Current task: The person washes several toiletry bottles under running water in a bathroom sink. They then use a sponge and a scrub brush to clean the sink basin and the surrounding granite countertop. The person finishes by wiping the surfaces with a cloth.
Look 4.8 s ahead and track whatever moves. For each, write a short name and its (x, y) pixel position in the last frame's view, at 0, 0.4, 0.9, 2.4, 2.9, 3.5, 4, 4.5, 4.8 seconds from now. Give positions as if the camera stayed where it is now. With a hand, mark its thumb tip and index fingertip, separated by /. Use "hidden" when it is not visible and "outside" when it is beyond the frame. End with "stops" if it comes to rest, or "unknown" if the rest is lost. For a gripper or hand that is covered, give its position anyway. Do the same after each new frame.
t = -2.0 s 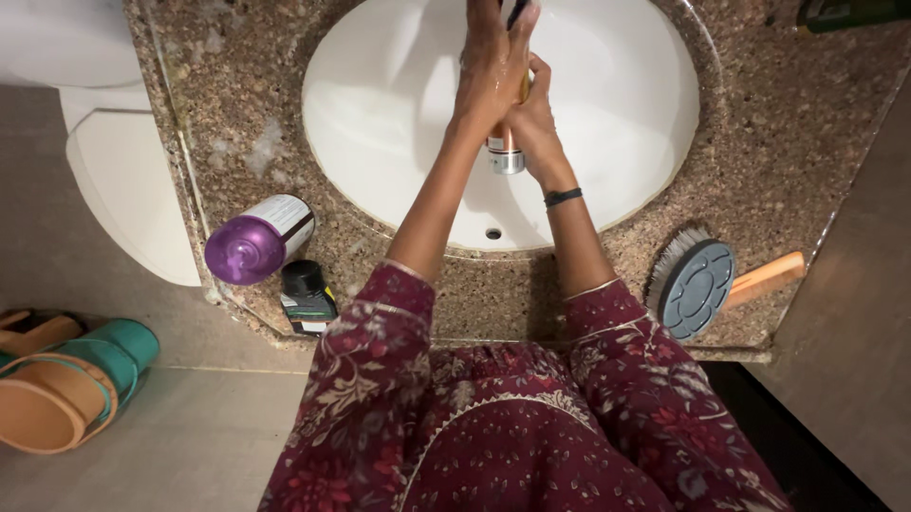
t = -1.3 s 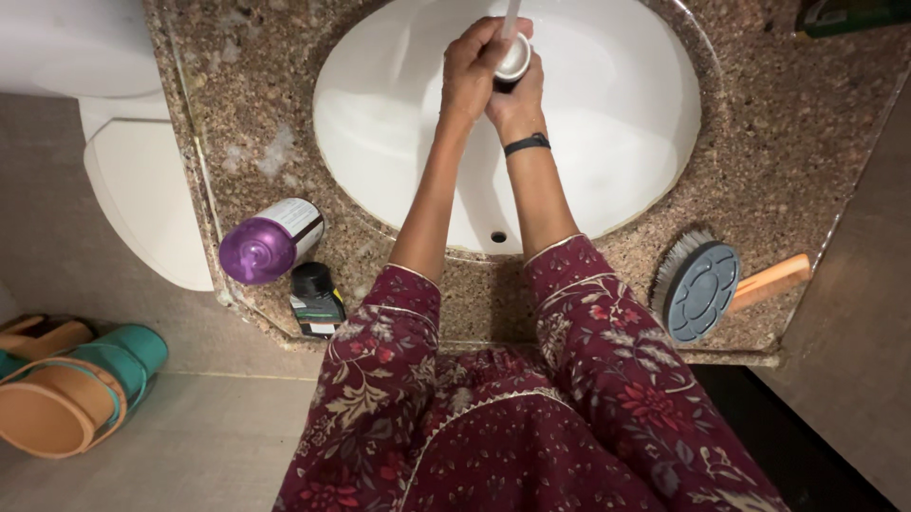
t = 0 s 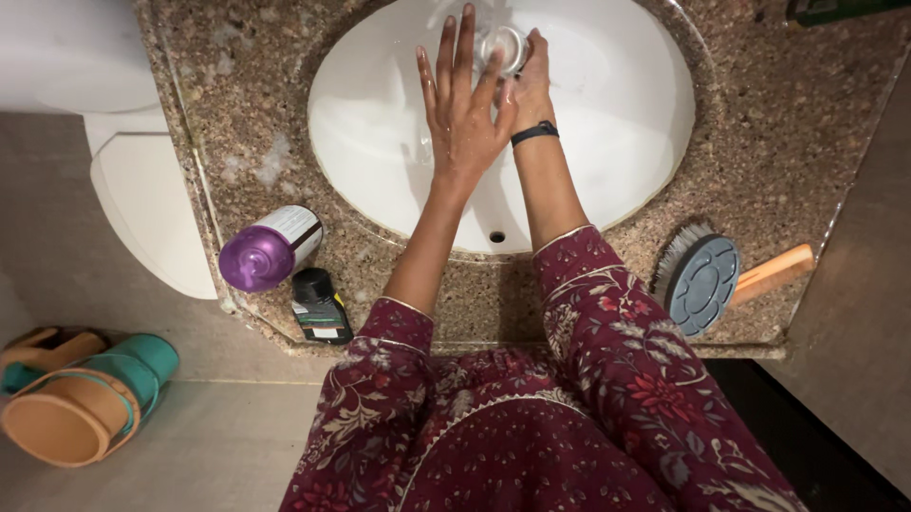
copper-coloured bottle with black cap: (505, 54) (512, 50) (516, 57) (456, 83) (594, 159) (875, 167) (835, 158) stops
white aerosol spray can: (292, 235) (292, 235) (292, 235) (292, 235) (292, 235) (292, 235) (314, 221) (505, 94) (505, 43)
purple plastic cap: (256, 259) (256, 259) (256, 259) (256, 259) (256, 259) (277, 228) (296, 201) (509, 70) (493, 1)
left hand: (507, 82)/(506, 53) (528, 70)/(495, 35) (504, 47)/(514, 27) (398, 46)/(407, 49) (607, 81)/(611, 31) (386, 104)/(384, 63) (345, 211)/(311, 136) (528, 90)/(520, 10) (537, 36)/(557, 2)
right hand: (536, 34)/(500, 29) (532, 25)/(503, 28) (534, 30)/(509, 24) (498, 81)/(513, 33) (575, 95)/(615, 23) (815, 102)/outside (778, 126)/(856, 118) (470, 97)/(525, 15) (485, 47)/outside

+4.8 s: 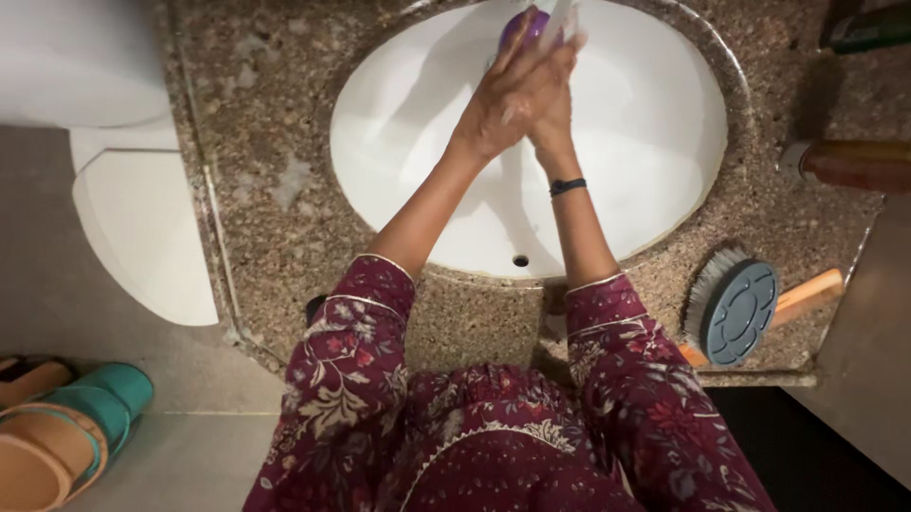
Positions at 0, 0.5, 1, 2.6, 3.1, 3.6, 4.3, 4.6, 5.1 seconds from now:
white aerosol spray can: (534, 71) (522, 123) (520, 141) (537, 160) (627, 82) hidden hidden hidden hidden
purple plastic cap: (524, 33) (525, 80) (529, 91) hidden (489, 97) (496, 84) (495, 81) (505, 114) (498, 104)
left hand: (553, 67)/(575, 36) (562, 66)/(555, 63) (552, 75)/(522, 86) (544, 53)/(530, 66) (495, 57)/(495, 74) (482, 42)/(515, 59) (505, 52)/(504, 55) (507, 60)/(493, 69) (488, 51)/(482, 53)
right hand: (502, 75)/(539, 32) (499, 129)/(537, 70) (489, 122)/(544, 78) (514, 164)/(554, 134) (593, 114)/(664, 41) (666, 14)/outside (500, 96)/(501, 83) (514, 85)/(512, 67) (510, 114)/(515, 52)

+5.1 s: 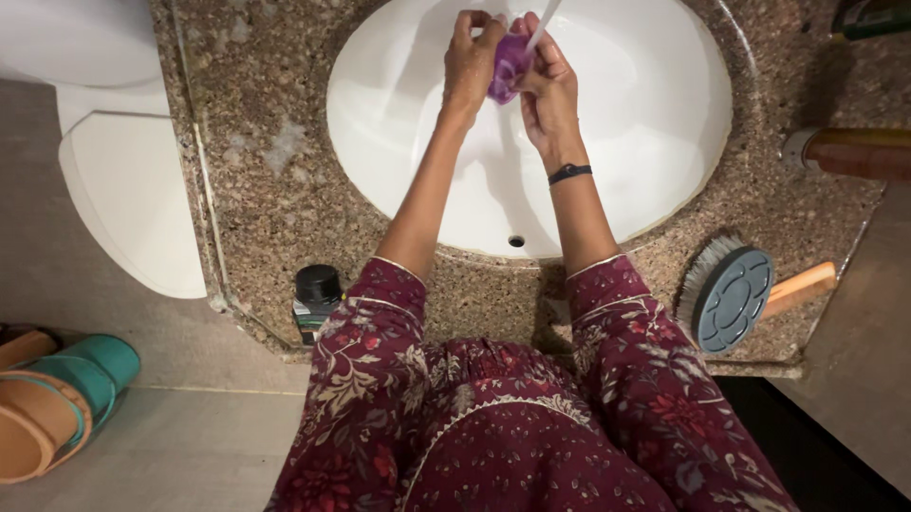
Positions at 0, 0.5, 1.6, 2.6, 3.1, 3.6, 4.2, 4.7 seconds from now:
white aerosol spray can: hidden hidden hidden hidden hidden (675, 27) (526, 53) (525, 70)
purple plastic cap: (508, 67) (508, 62) (521, 43) (486, 48) hidden hidden hidden hidden
left hand: (500, 17)/(494, 22) (487, 22)/(491, 27) (483, 28)/(513, 20) outside/(484, 13) unknown
right hand: (519, 85)/(527, 21) (525, 61)/(527, 55) (485, 45)/(520, 14) (526, 2)/(530, 3) unknown

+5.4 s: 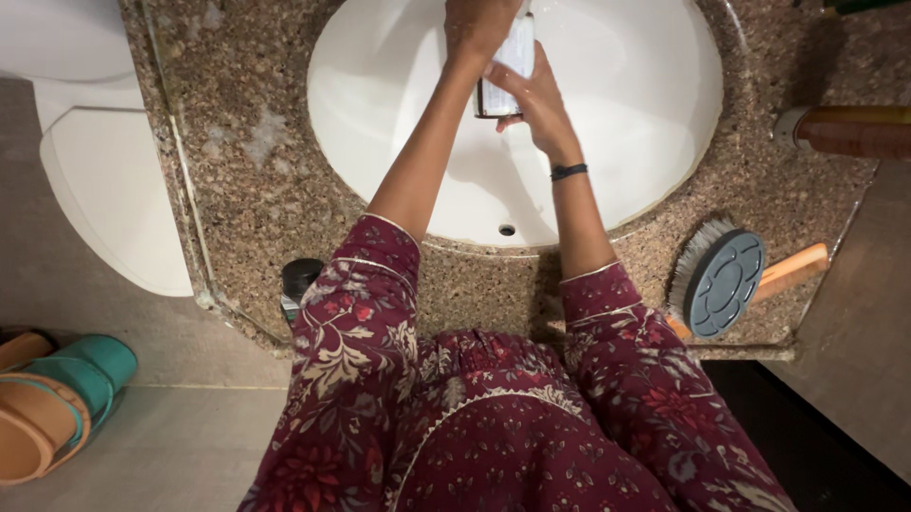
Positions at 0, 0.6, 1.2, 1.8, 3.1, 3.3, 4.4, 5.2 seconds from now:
white aerosol spray can: (507, 65) (506, 55) (531, 79) (557, 51) (543, 60) (539, 51) (526, 31) outside
left hand: outside/(519, 4) (486, 35)/(474, 21) (557, 19)/(543, 20) (557, 86)/(536, 43) (537, 55)/(532, 18) (538, 48)/(521, 12) (505, 4)/(534, 21) outside
right hand: (497, 63)/(509, 37) (509, 51)/(533, 42) (566, 38)/(518, 38) (587, 47)/(548, 33) (580, 23)/(542, 20) (568, 36)/(525, 28) outside (555, 83)/(566, 78)

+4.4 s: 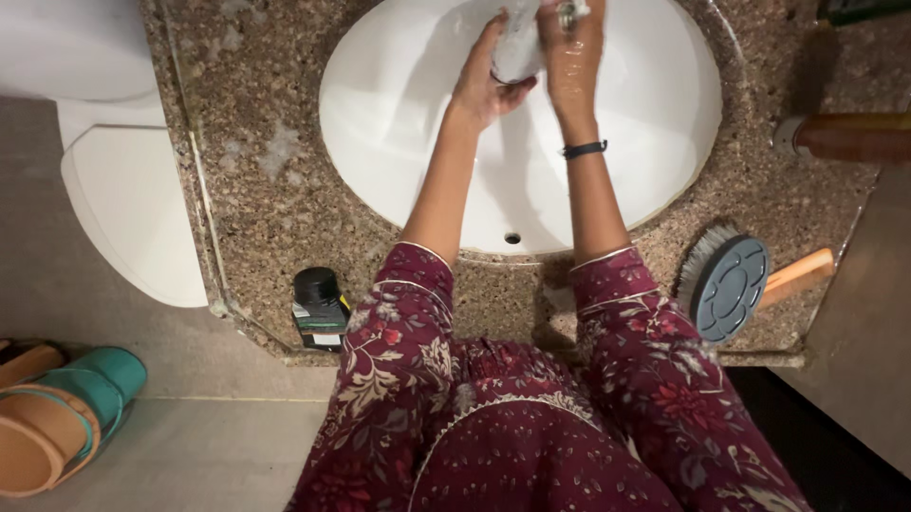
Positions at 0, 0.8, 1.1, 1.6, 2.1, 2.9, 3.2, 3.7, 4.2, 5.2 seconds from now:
white aerosol spray can: (522, 40) (362, 10) (302, 5) hidden hidden hidden hidden hidden hidden hidden
black face wash tube: (320, 309) (320, 309) (320, 309) (320, 309) (400, 224) (512, 53) outside outside outside (496, 36)
left hand: (501, 14)/(530, 30) outside outside (359, 111)/(304, 71) (416, 186)/(395, 171) outside (536, 23)/outside (500, 63)/(513, 24) (525, 33)/outside (480, 16)/(477, 2)
right hand: (550, 5)/outside (551, 89)/(562, 84) (542, 102)/(553, 96) (544, 108)/(551, 102) (525, 110)/(522, 109) (522, 17)/(509, 24) outside/(541, 15) outside outside (499, 11)/outside

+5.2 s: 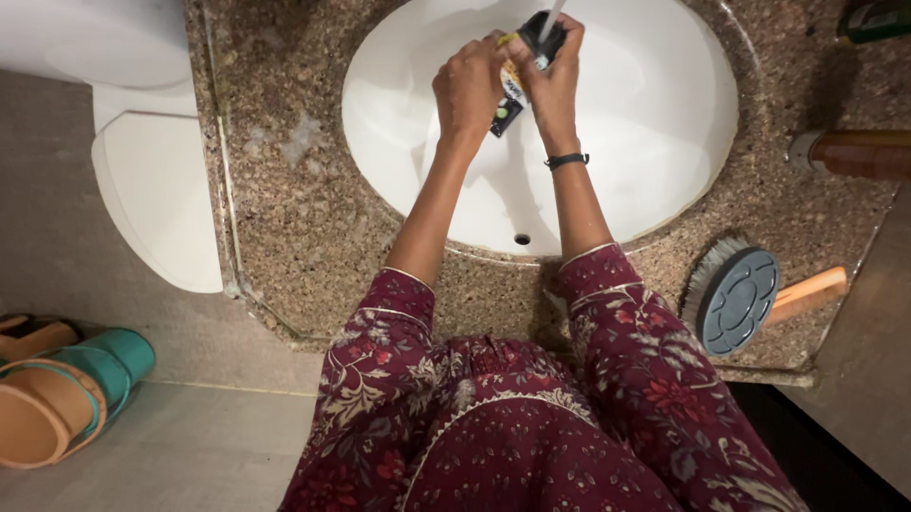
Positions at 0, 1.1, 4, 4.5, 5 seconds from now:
copper-coloured bottle with black cap: (863, 154) (863, 154) outside hidden hidden
black face wash tube: (520, 74) (510, 53) (348, 134) stops
left hand: (502, 49)/(499, 36) (498, 49)/(504, 29) outside unknown
right hand: (520, 45)/(548, 22) (661, 113)/(671, 117) (585, 92)/(592, 56) (700, 107)/(712, 84) (845, 6)/outside

